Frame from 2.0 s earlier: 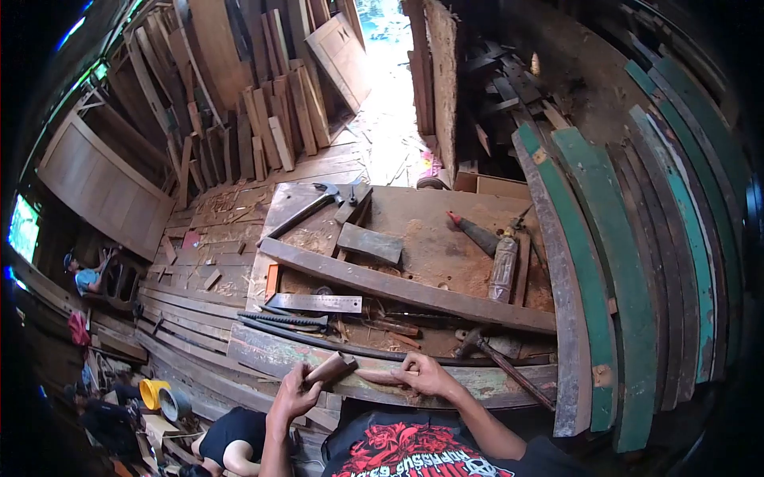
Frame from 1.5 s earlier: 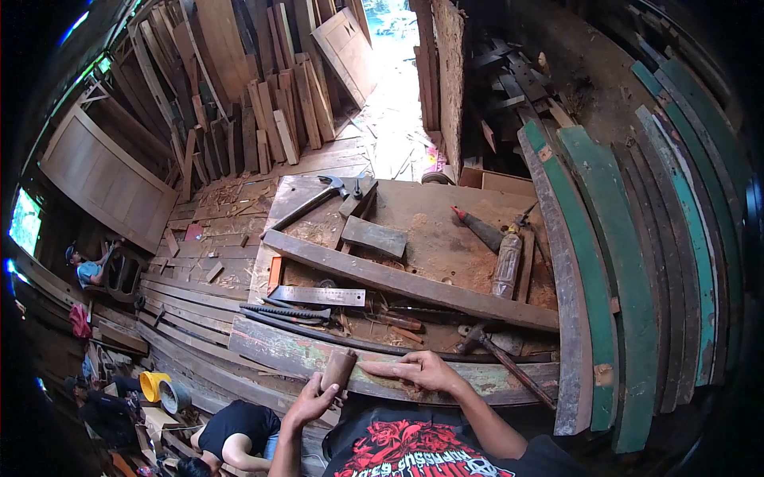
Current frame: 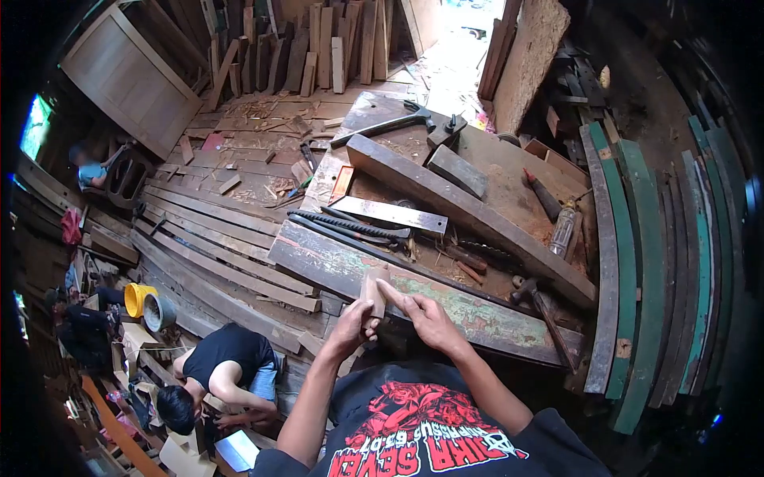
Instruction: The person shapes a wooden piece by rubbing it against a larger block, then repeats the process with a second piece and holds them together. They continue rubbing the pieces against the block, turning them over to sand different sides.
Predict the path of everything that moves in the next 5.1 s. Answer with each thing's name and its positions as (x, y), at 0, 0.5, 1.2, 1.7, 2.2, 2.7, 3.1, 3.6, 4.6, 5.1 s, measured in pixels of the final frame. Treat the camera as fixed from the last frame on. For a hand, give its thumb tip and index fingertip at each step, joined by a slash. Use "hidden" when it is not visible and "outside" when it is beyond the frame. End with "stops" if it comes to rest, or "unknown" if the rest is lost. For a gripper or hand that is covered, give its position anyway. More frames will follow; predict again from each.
sandpaper-wrapped wooden block: (374, 292) (373, 289) (370, 290) (367, 295) (366, 290) (360, 285) (361, 292) stops
tapered wooden handle piece: (396, 298) (380, 297) (366, 289) (368, 296) (366, 287) (365, 285) (368, 285) (383, 283) (365, 282) (366, 282)
left hand: (371, 300)/(377, 306) (370, 303)/(368, 304) (371, 304)/(373, 313) (368, 304)/(369, 311) (367, 300)/(370, 314) (361, 296)/(363, 315) (355, 289)/(359, 316) (358, 290)/(366, 309) (355, 287)/(364, 309) (352, 286)/(364, 308)
right hand: (405, 299)/(398, 294) (381, 311)/(383, 286) (369, 304)/(360, 275) (373, 308)/(360, 279) (369, 298)/(359, 269) (365, 298)/(363, 270) (364, 290)/(365, 265) (382, 291)/(394, 281) (367, 294)/(378, 285) (366, 295)/(381, 287)

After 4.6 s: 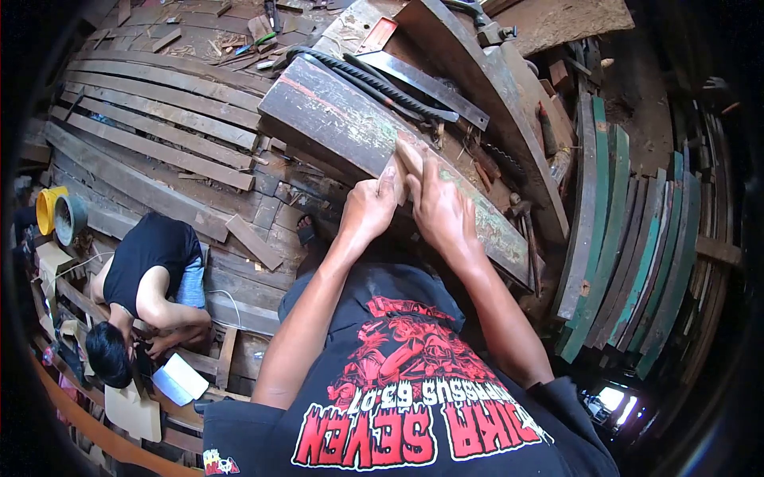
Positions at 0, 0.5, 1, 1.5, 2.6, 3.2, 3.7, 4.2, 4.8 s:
sandpaper-wrapped wooden block: (395, 176) (396, 174) (398, 175) (399, 176) (403, 170) (407, 167) (403, 174) stops
tapered wooden handle piece: (413, 165) (412, 164) (419, 179) (420, 152) (421, 184) (413, 192) (412, 163) (423, 177) (424, 151)
right hand: (416, 180)/(430, 172) (411, 181)/(430, 174) (418, 195)/(435, 189) (417, 174)/(434, 170) (420, 202)/(438, 193) (410, 202)/(431, 196) (410, 176)/(429, 166) (419, 189)/(439, 183) (419, 168)/(439, 161)

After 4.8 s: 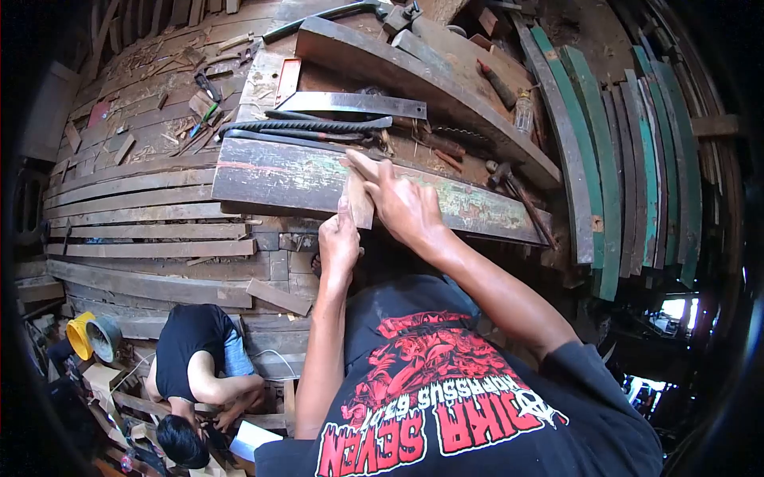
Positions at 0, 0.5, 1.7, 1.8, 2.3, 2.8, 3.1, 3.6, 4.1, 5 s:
sandpaper-wrapped wooden block: (358, 200) (355, 193) (347, 187) (348, 186) (355, 193) (356, 158) (361, 152) (352, 152) (366, 148) (366, 148)
tapered wooden handle piece: (368, 169) (373, 189) (374, 192) (375, 191) (400, 191) (448, 168) (454, 172) (497, 151) (504, 165) (505, 167)
left hand: (342, 199)/(354, 236) (339, 193)/(356, 226) (335, 193)/(362, 217) (336, 192)/(362, 216) (339, 203)/(357, 224) (352, 170)/(358, 191) (358, 166)/(356, 179) (348, 175)/(318, 161) (480, 162)/(474, 156) (508, 170)/(503, 195)
right hand: (370, 188)/(386, 172) (376, 204)/(393, 191) (376, 207)/(395, 201) (370, 197)/(383, 190) (405, 191)/(398, 207) (449, 176)/(430, 158) (453, 180)/(446, 163) (499, 160)/(494, 157) (521, 163)/(510, 153) (517, 161)/(498, 151)

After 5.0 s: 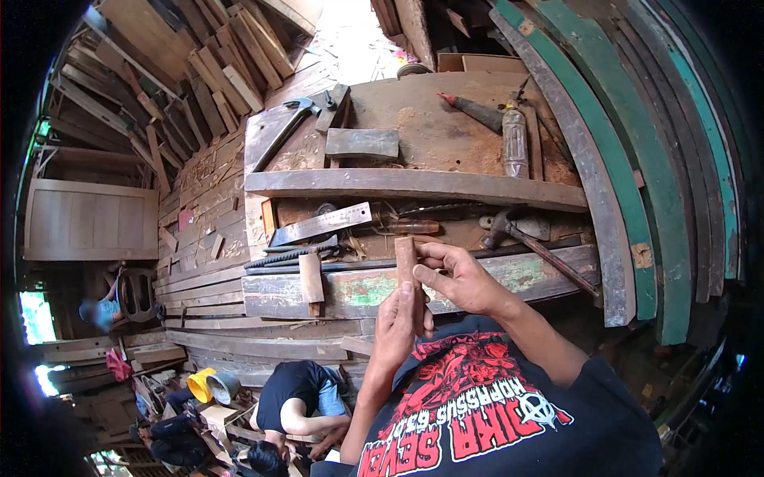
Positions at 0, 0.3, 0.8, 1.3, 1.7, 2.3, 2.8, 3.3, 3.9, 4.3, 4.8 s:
tapered wooden handle piece: (408, 277) (379, 287) (376, 286) (384, 279) (385, 286) (426, 283) (440, 289) (440, 284) (427, 272) (433, 267) (422, 265)
left hand: (405, 284)/(426, 300) (366, 286)/(395, 280) (369, 289)/(375, 273) (362, 280)/(356, 264) (326, 287)/(350, 275) (413, 297)/(404, 287) (450, 311)/(435, 282) (451, 310)/(433, 279) (411, 292)/(405, 274) (389, 282)/(393, 269) (358, 269)/(374, 252)
right hand: (412, 271)/(402, 258) (397, 314)/(396, 268) (409, 298)/(407, 269) (428, 277)/(424, 267) (431, 268)/(423, 267) (442, 276)/(442, 259) (448, 260)/(445, 267) (456, 239)/(449, 241) (453, 251)/(448, 233) (473, 244)/(460, 224) (465, 253)/(458, 231)

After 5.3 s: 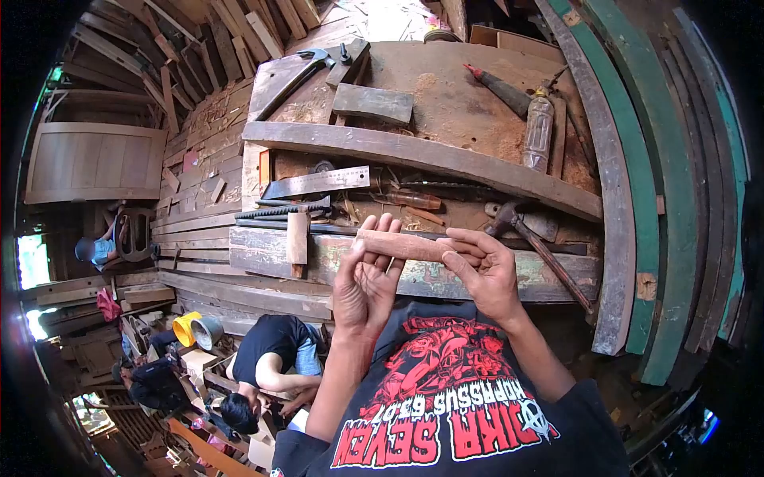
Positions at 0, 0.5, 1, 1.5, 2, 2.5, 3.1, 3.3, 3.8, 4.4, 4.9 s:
tapered wooden handle piece: (406, 247) (391, 251) (397, 267) (401, 280) (410, 291) (436, 294) (417, 284) (425, 283) (426, 284) (419, 268) (416, 265)
left hand: (362, 243)/(372, 216) (367, 244)/(369, 228) (353, 247)/(376, 238) (402, 272)/(399, 249) (417, 305)/(414, 270) (419, 328)/(413, 290) (402, 311)/(395, 281) (407, 314)/(401, 280) (419, 299)/(414, 265) (396, 293)/(387, 263) (388, 281)/(382, 251)
right hand: (447, 257)/(448, 232) (413, 270)/(414, 248) (396, 289)/(400, 267) (416, 257)/(391, 280) (426, 273)/(399, 283) (454, 281)/(427, 290) (409, 286)/(409, 266) (413, 283)/(419, 263) (398, 286)/(405, 268) (439, 283)/(436, 245) (441, 282)/(435, 256)

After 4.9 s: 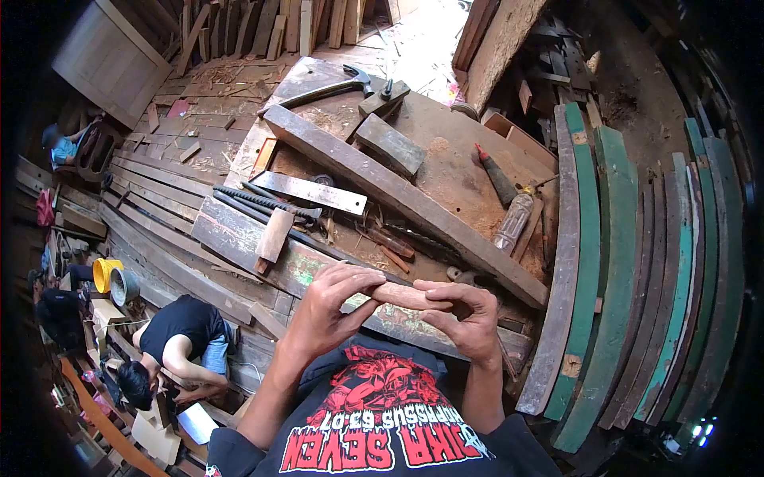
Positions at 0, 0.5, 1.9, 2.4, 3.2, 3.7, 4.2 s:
tapered wooden handle piece: (406, 297) (400, 297) (351, 303) (384, 288) (454, 287) (460, 295) (443, 305)
left hand: (374, 304)/(382, 276) (378, 309)/(387, 283) (320, 250)/(330, 264) (330, 270)/(350, 264) (279, 257)/(309, 264) (303, 262)/(320, 270) (327, 264)/(333, 270)
right hand: (422, 317)/(425, 294) (399, 314)/(403, 284) (371, 313)/(364, 296) (414, 267)/(393, 259) (464, 259)/(458, 279) (458, 272)/(461, 294) (450, 273)/(440, 300)

